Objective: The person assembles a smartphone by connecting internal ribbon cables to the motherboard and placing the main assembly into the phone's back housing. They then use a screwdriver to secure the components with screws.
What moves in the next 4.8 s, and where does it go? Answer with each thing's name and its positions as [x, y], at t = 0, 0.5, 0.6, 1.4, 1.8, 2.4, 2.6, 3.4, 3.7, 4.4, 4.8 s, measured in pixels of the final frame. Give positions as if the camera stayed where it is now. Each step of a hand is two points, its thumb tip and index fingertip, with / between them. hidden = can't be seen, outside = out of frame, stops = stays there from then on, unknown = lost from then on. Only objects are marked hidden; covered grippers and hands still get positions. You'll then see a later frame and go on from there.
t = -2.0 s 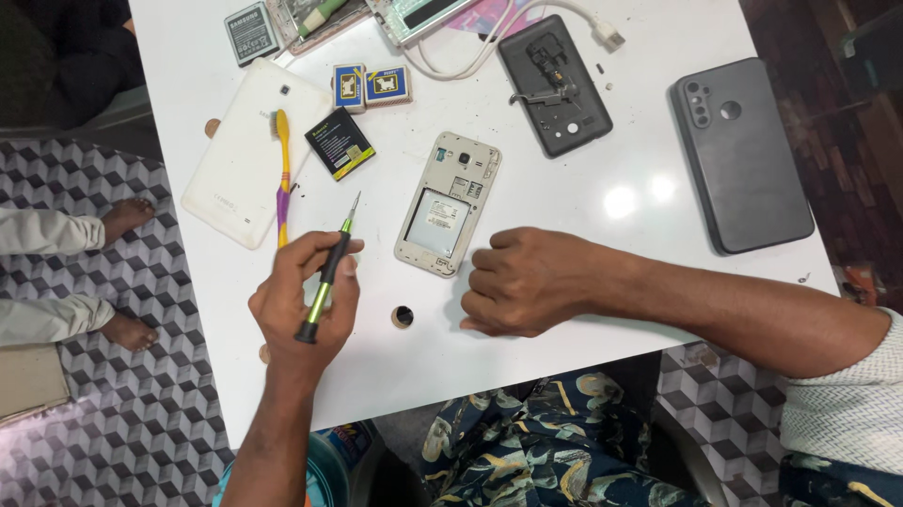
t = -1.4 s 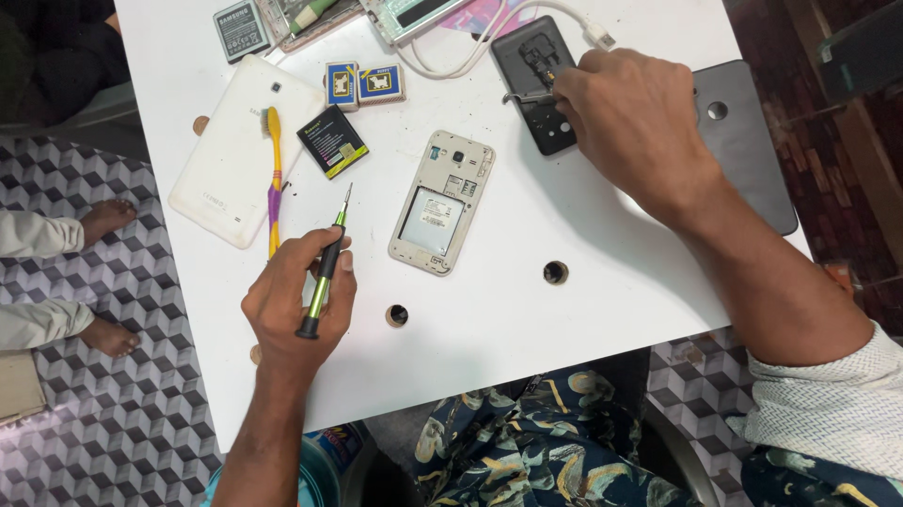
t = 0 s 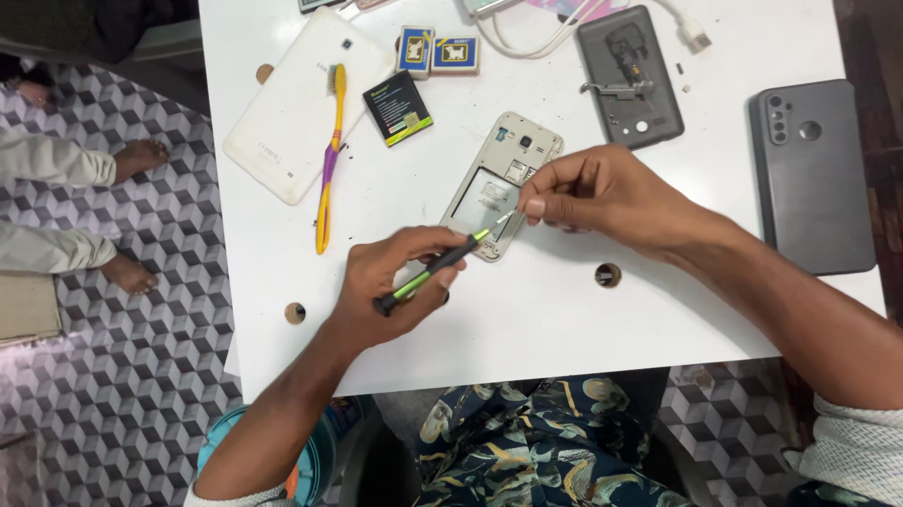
green and black precision screwdriver: [439, 265] [441, 274] [442, 274] [443, 275] [454, 279] [450, 279] [449, 280] [393, 244] [392, 246] [379, 246] [371, 256]
tiny screw: [516, 210] [520, 218] [518, 217] [518, 218] [517, 218] [517, 212] [513, 211] [449, 176] [455, 187] [456, 206] [447, 226]
left hand: [451, 269]/[458, 237] [459, 280]/[465, 249] [459, 280]/[468, 248] [460, 280]/[468, 248] [467, 288]/[481, 256] [465, 287]/[477, 256] [463, 284]/[474, 256] [412, 241]/[409, 211] [408, 243]/[413, 216] [398, 244]/[403, 222] [390, 249]/[397, 231]
right hand: [532, 211]/[524, 216] [528, 216]/[522, 221] [527, 218]/[521, 223] [525, 219]/[516, 223] [525, 217]/[516, 221] [533, 200]/[516, 211] [535, 194]/[517, 206] [528, 216]/[525, 162] [528, 221]/[522, 164] [528, 220]/[528, 146] [526, 238]/[528, 141]

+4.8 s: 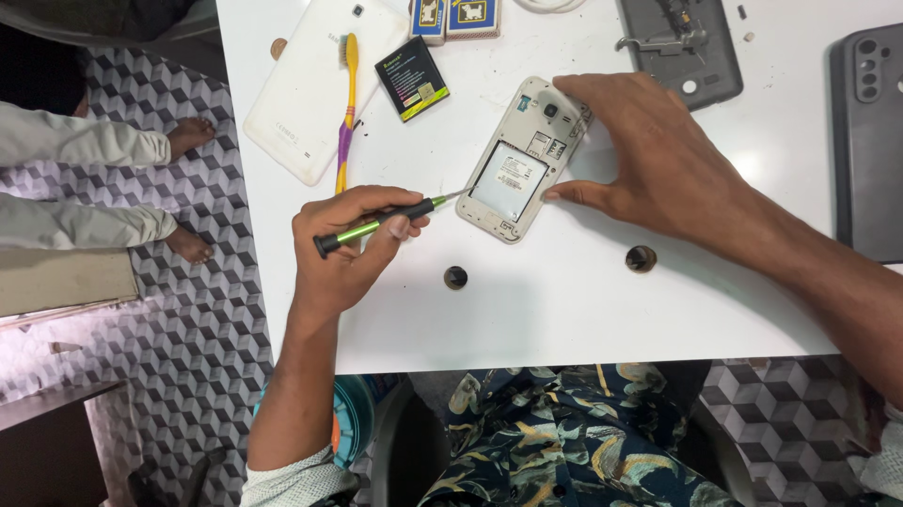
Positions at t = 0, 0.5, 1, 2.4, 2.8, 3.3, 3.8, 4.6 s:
green and black precision screwdriver: [387, 221] [390, 230] [395, 233] [396, 235] [396, 235] [397, 236] [398, 236] [405, 230]
tiny screw: [467, 190] [467, 215] [474, 217] [472, 218] [472, 218] [472, 219] [472, 220] [480, 217]
left hand: [406, 214]/[414, 195] [412, 221]/[420, 214] [423, 226]/[429, 216] [426, 231]/[430, 219] [426, 230]/[430, 218] [425, 232]/[430, 218] [426, 233]/[431, 219] [431, 223]/[436, 214]
right hand: [557, 203]/[561, 91] [547, 222]/[560, 95] [544, 222]/[559, 96] [544, 225]/[557, 102] [544, 225]/[557, 103] stops

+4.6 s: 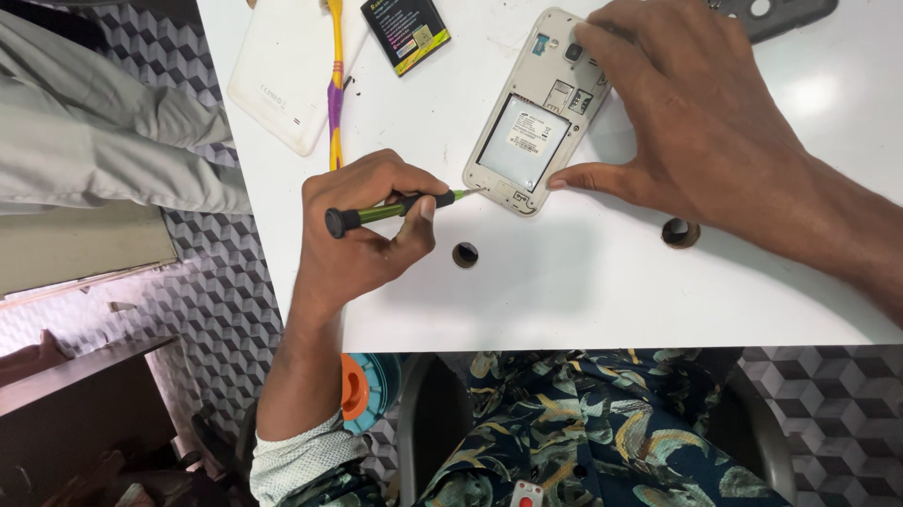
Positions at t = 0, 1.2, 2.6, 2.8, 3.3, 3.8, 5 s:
green and black precision screwdriver: [399, 208] [402, 211] [399, 211] [400, 212] [402, 209] [404, 205] [417, 193]
tiny screw: [487, 189] [486, 193] [486, 194] [487, 193] [488, 190] [489, 181] [527, 170]
left hand: [430, 198]/[433, 189] [433, 200]/[437, 190] [432, 199]/[436, 193] [431, 199]/[437, 191] [434, 198]/[440, 188] [435, 194]/[443, 183] [442, 182]/[451, 169]
right hand: [567, 191]/[587, 40] [566, 200]/[589, 50] [568, 202]/[590, 50] [567, 201]/[589, 48] [569, 204]/[590, 49] [566, 203]/[590, 48] [536, 213]/[521, 153]

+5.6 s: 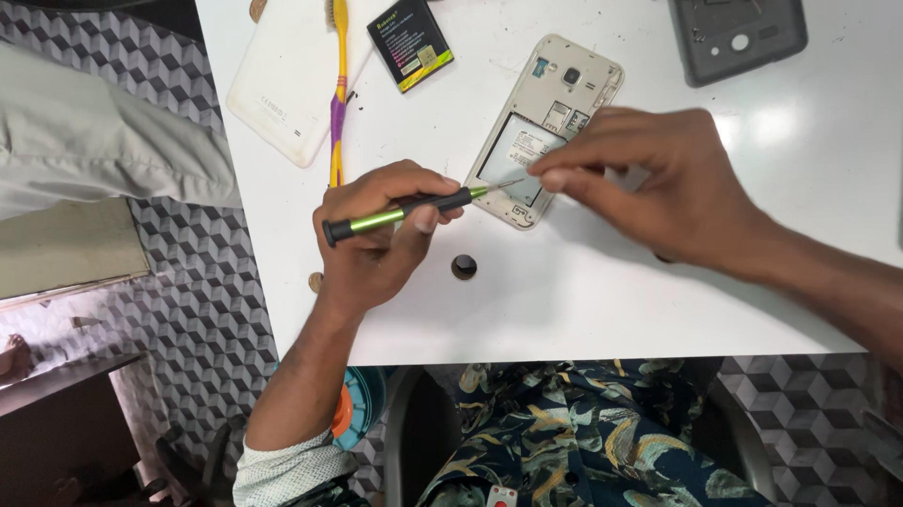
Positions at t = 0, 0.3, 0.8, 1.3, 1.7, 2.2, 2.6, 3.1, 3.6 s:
green and black precision screwdriver: [415, 211] [470, 260] [484, 259] stops
tiny screw: [523, 179] [558, 178] [569, 171] [566, 168] [566, 170] [563, 175] [563, 184] [571, 171] [570, 174]
left hand: [438, 201]/[447, 183] [488, 249]/[499, 227] [506, 251]/[518, 231] [502, 247]/[518, 227] [501, 247]/[513, 230] [499, 250]/[511, 232] [496, 265]/[520, 238] [493, 263]/[516, 237] [493, 261]/[511, 243]
right hand: [560, 187]/[547, 170] [581, 149]/[555, 156] [583, 163]/[549, 176] [583, 163]/[550, 178] [584, 164]/[551, 179] [582, 168]/[550, 183] [575, 182]/[552, 185] [590, 165]/[545, 190] [636, 104]/[543, 197]

